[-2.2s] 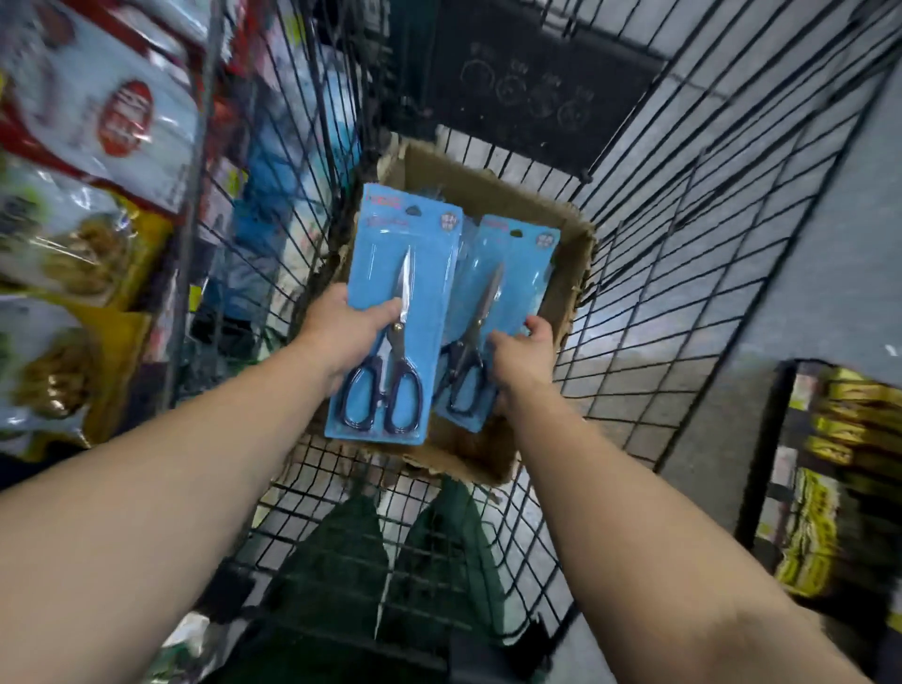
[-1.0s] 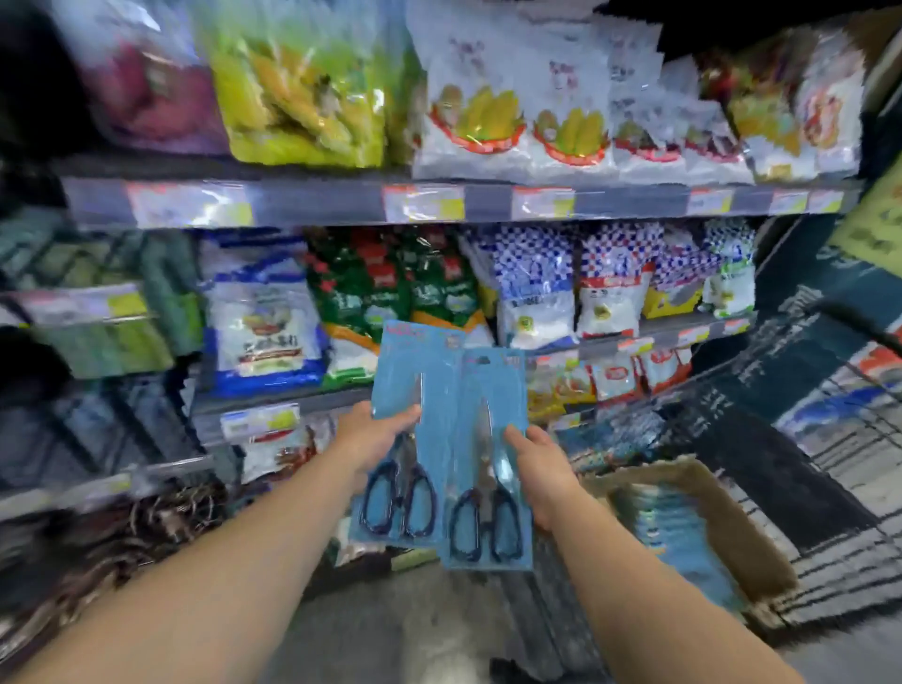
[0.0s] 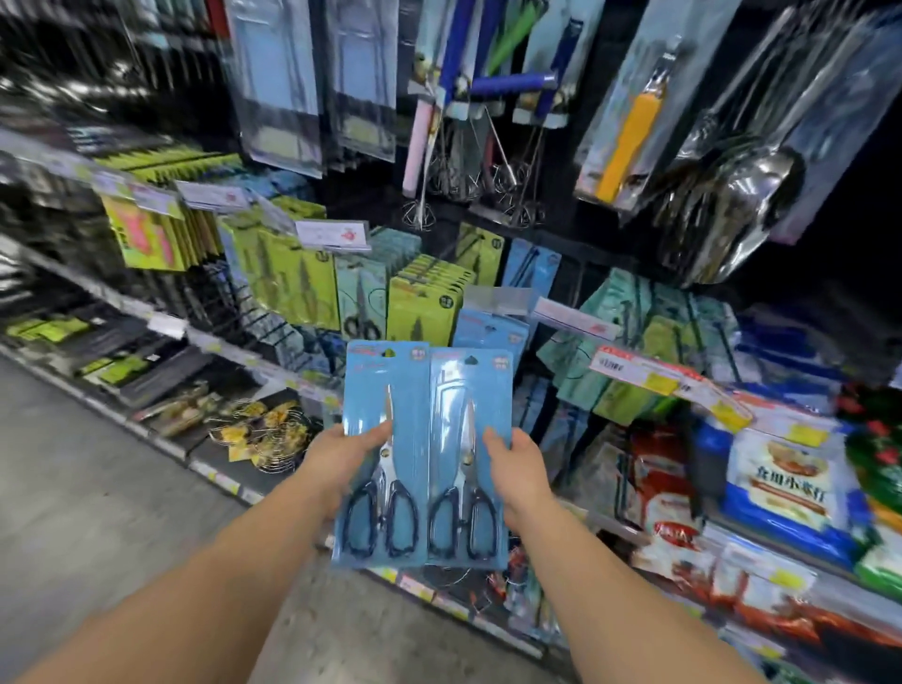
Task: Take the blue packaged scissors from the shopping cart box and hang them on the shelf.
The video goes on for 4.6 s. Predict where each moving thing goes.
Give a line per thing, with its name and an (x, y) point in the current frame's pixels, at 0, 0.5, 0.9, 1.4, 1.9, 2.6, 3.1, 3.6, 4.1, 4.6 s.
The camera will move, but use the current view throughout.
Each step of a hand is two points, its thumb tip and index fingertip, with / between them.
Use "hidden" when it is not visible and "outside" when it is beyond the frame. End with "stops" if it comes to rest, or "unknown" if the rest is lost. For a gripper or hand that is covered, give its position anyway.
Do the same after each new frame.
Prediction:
blue pack of dark-handled scissors: (383, 451) (407, 424) (394, 404) (393, 398) (412, 401) (472, 395) (481, 369) (475, 368) hidden hidden
blue pack of dark-handled scissors: (469, 456) (486, 416) (481, 396) (488, 378) (493, 376) hidden hidden hidden hidden hidden
left hand: (395, 426)/(381, 433) (415, 393)/(391, 404) (402, 377)/(385, 387) (406, 377)/(394, 386) (420, 391)/(414, 392) (478, 387)/(463, 390) (470, 399)/(443, 388) (562, 478)/(559, 439) outside outside
right hand: (485, 424)/(492, 433) (506, 394)/(504, 400) (500, 388)/(513, 390) (505, 371)/(518, 379) (505, 389)/(513, 395) (503, 386)/(504, 388) (514, 397)/(523, 397) (574, 477)/(602, 460) outside outside

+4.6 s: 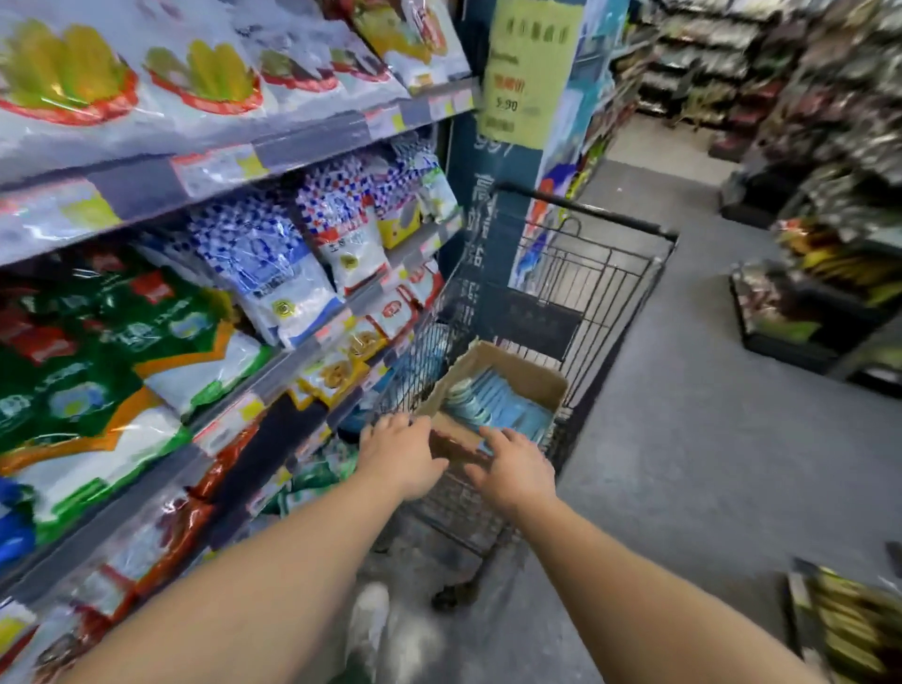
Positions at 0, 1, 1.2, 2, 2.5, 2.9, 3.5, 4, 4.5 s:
blue pack of dark-handled scissors: (519, 420) (519, 420) (519, 420) (547, 409) (563, 423) (556, 419) (549, 386) (503, 364) (214, 527)
blue pack of dark-handled scissors: hidden hidden hidden (522, 382) (525, 414) (526, 409) (514, 361) (443, 345) (55, 622)
left hand: (452, 457)/(428, 427) (500, 426)/(482, 419) (502, 440)/(489, 434) (511, 437)/(513, 435) (512, 444)/(497, 442) (510, 439)/(506, 437) (495, 386)/(492, 378) (450, 365)/(435, 376) (84, 669)/outside
right hand: (464, 464)/(479, 428) (524, 416)/(545, 408) (529, 419)/(552, 411) (536, 398)/(550, 398) (551, 417)/(561, 412) (546, 414)/(556, 413) (541, 381)/(553, 380) (510, 348)/(507, 351) (204, 530)/(207, 524)

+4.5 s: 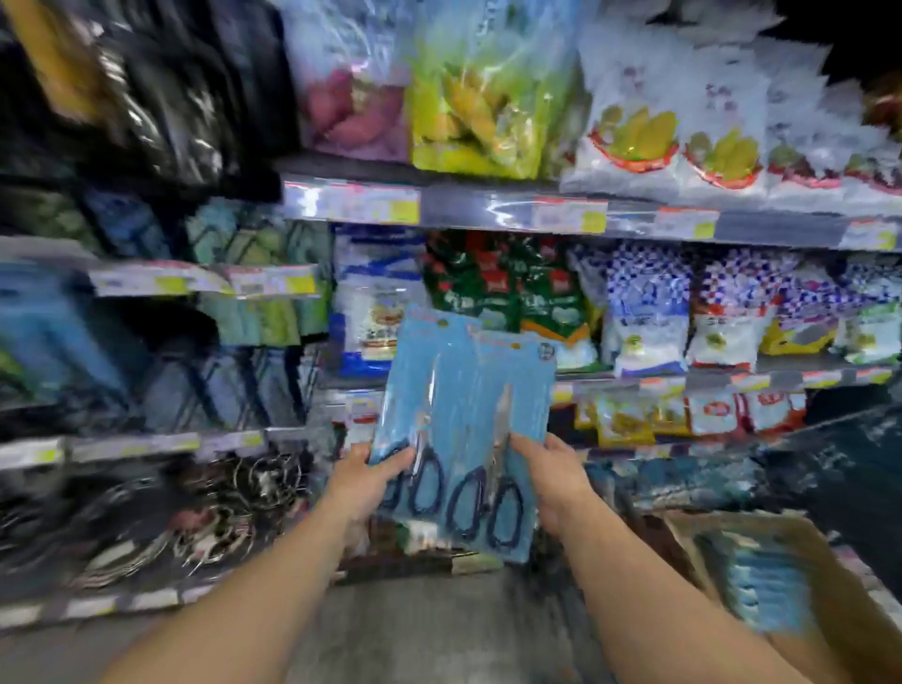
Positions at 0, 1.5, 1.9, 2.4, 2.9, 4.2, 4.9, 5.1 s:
blue pack of dark-handled scissors: (500, 441) (43, 385) (72, 365) (20, 291) hidden hidden hidden hidden
blue pack of dark-handled scissors: (423, 416) outside outside outside (8, 382) (37, 355) hidden hidden
left hand: (421, 448)/(405, 456) outside outside outside (1, 435)/(9, 434) (90, 445)/(114, 403) (483, 508)/(493, 440) (591, 550)/(596, 478)
right hand: (504, 436)/(503, 435) (46, 379)/(57, 378) (75, 361)/(120, 363) outside (31, 366)/(24, 372) (128, 426)/(175, 388) (507, 528)/(564, 490) (616, 583)/(676, 549)

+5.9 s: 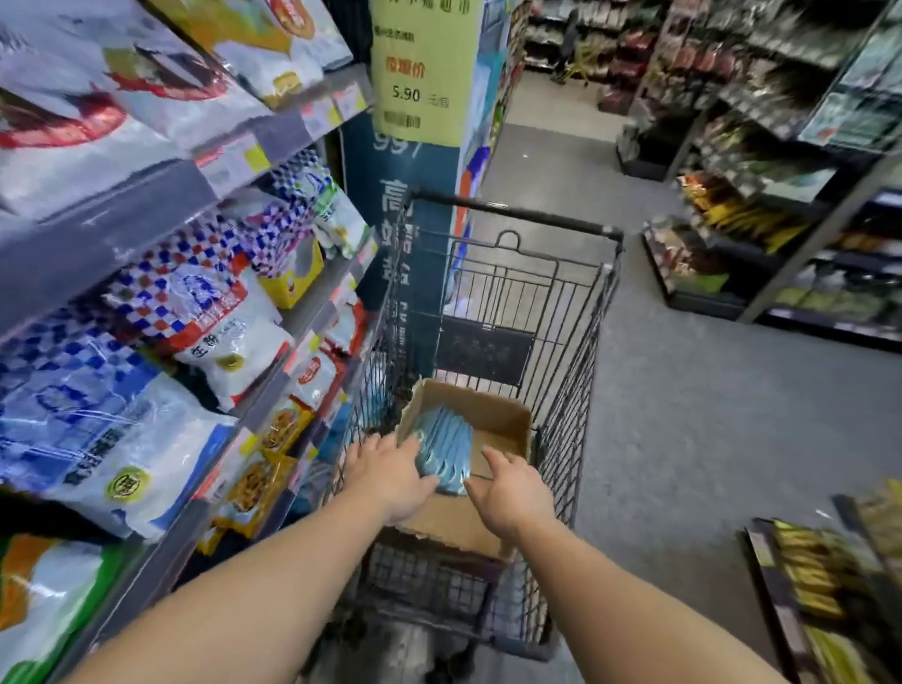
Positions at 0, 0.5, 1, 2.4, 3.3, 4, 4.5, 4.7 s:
blue pack of pale-handled scissors: (427, 440) (427, 440) (427, 440) (479, 450) (480, 440) (487, 401) (286, 590) outside
blue pack of pale-handled scissors: hidden hidden hidden (434, 435) (447, 431) (444, 399) outside outside
left hand: (440, 471)/(415, 435) (454, 426)/(426, 406) (444, 436)/(420, 428) (439, 455)/(414, 455) (460, 469)/(419, 452) (464, 414)/(428, 427) outside outside
right hand: (464, 473)/(484, 439) (499, 411)/(509, 395) (486, 435)/(493, 425) (476, 443)/(476, 437) (479, 435)/(477, 428) (501, 408)/(492, 398) (290, 664)/(279, 636) outside

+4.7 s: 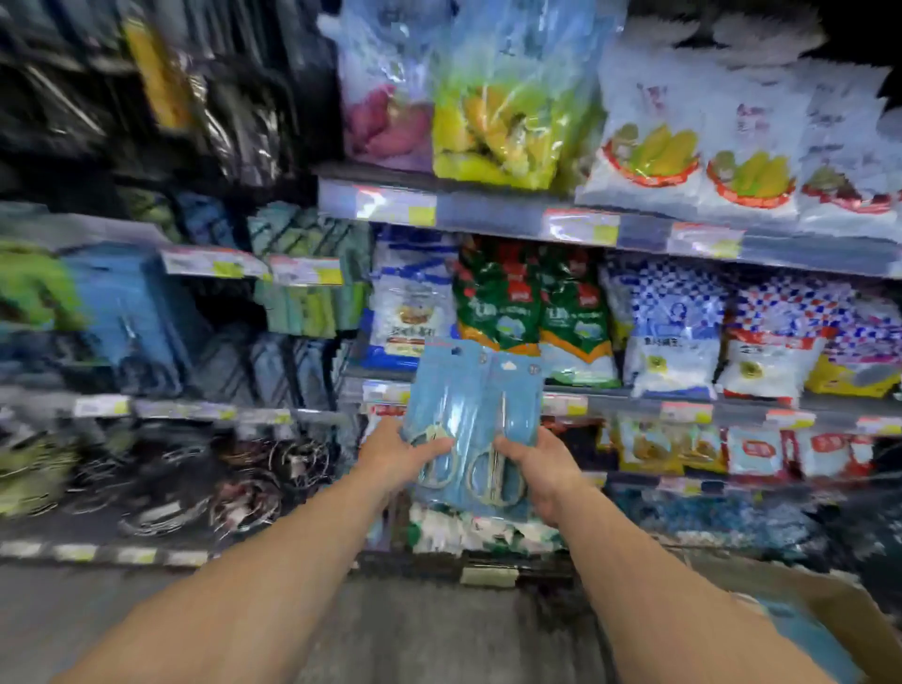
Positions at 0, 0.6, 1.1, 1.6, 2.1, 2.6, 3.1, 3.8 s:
blue pack of pale-handled scissors: (505, 430) (163, 409) (153, 356) (170, 322) (193, 308) hidden hidden hidden
blue pack of pale-handled scissors: (444, 416) (40, 413) (43, 377) (79, 358) (108, 352) (144, 327) (173, 317) (186, 307)
left hand: (453, 439)/(430, 433) (56, 435)/(28, 435) (42, 368)/(33, 392) (83, 352)/(81, 369) (96, 348)/(104, 366) (132, 329)/(135, 343) (154, 314)/(151, 332) (203, 365)/(205, 343)
right hand: (488, 437)/(493, 426) (129, 421)/(205, 401) (135, 349)/(197, 346) (161, 317)/(197, 320) (189, 305)/(233, 312) (170, 309)/(166, 329) (181, 323)/(188, 328) (218, 350)/(248, 334)

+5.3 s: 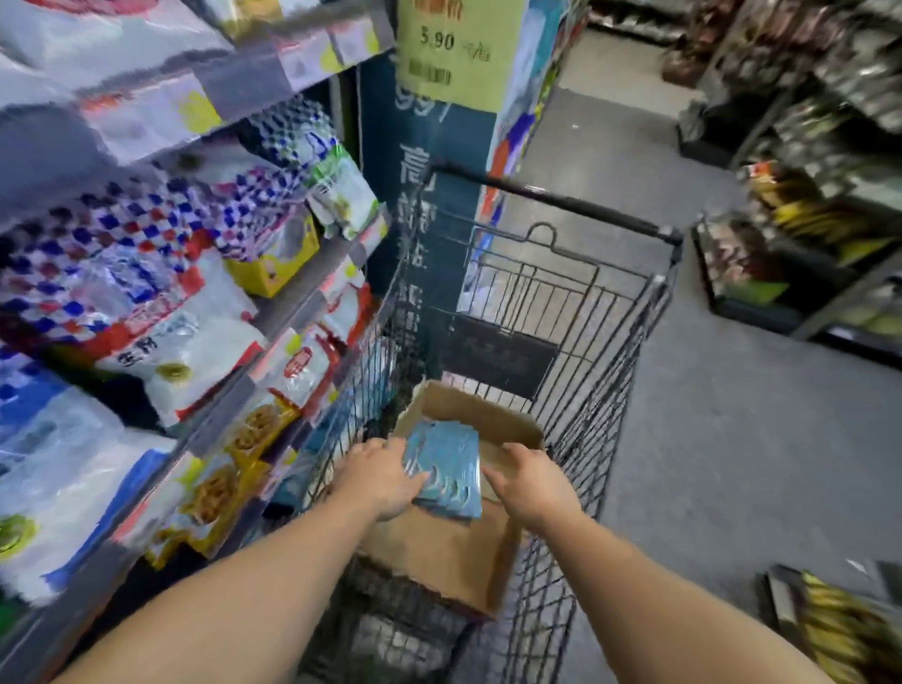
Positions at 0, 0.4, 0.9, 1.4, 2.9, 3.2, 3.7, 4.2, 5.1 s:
blue pack of pale-handled scissors: (423, 454) (423, 454) (423, 454) (471, 460) (497, 437) (435, 471) outside hidden hidden
blue pack of pale-handled scissors: hidden hidden hidden (434, 441) (434, 438) (360, 535) hidden hidden hidden
left hand: (429, 467)/(401, 436) (433, 460)/(406, 442) (431, 480)/(388, 468) (471, 494)/(436, 478) (451, 465)/(429, 458) (397, 562)/(365, 554) unknown
right hand: (483, 465)/(503, 442) (469, 460)/(485, 451) (463, 474)/(474, 468) (461, 459)/(469, 456) (491, 453)/(492, 444) (438, 517)/(441, 490) outside unknown

